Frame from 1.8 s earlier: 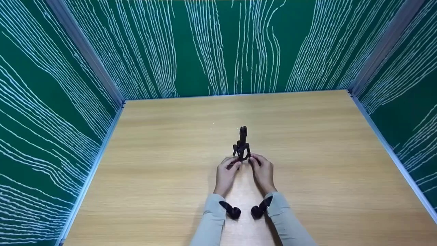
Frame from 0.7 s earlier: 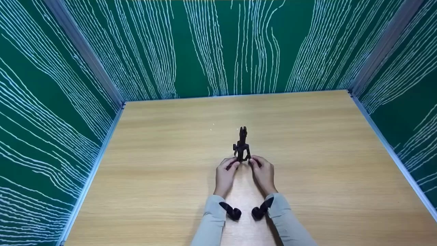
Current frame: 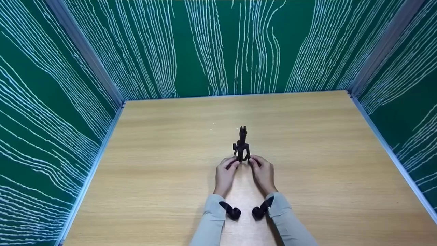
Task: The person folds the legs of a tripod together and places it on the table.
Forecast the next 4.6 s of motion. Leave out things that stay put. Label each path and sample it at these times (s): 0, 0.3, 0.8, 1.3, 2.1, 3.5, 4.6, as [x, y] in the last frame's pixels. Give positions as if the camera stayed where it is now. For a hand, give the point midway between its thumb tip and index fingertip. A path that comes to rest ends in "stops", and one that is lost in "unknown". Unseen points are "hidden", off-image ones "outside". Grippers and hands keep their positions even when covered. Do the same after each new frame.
right hand: [258, 157] [258, 156] [258, 156] [258, 156] [257, 157] [253, 161] [250, 164]

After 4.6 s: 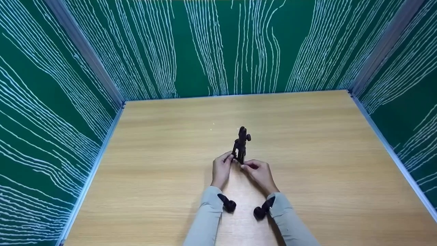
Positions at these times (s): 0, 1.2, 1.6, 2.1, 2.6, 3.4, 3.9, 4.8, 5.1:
left hand: [243, 152] [245, 151] [244, 152] [244, 153] [246, 157] [251, 161] [251, 161] [249, 159] [248, 158]
right hand: [250, 164] [249, 166] [249, 164] [253, 159] [258, 155] stops

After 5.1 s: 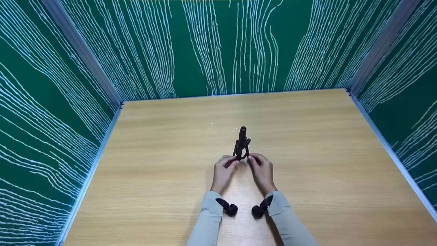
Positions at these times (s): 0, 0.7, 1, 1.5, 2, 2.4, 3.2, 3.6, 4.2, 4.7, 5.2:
right hand: [257, 154] [257, 155] [257, 155] [256, 155] [256, 155] [255, 155] [254, 157] [252, 159] [251, 162] stops

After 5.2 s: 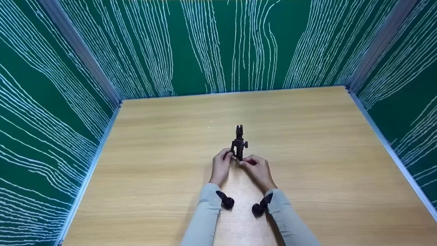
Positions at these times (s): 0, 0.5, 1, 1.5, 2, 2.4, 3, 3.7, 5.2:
left hand: [242, 150] [243, 150] [244, 149] [244, 149] [244, 150] [243, 149] [246, 155] [250, 157] [245, 155]
right hand: [250, 161] [248, 161] [249, 162] [248, 162] [249, 160] [251, 157] [256, 150] stops

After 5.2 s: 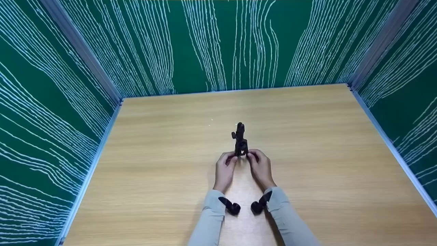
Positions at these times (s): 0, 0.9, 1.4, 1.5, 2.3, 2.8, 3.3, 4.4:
left hand: [246, 154] [246, 154] [246, 154] [246, 154] [243, 146] [242, 133] [247, 126] [252, 124]

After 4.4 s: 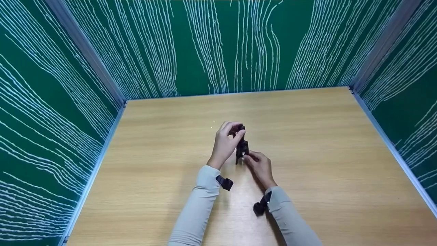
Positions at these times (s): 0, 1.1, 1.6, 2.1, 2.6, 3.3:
small black tripod: [242, 143] [241, 135] [241, 133] [242, 135] [244, 141] [243, 146]
left hand: [253, 126] [245, 116] [236, 117] [231, 126] [232, 136] [232, 142]
right hand: [254, 153] [260, 144] [266, 138] [270, 136] [271, 138] [271, 140]

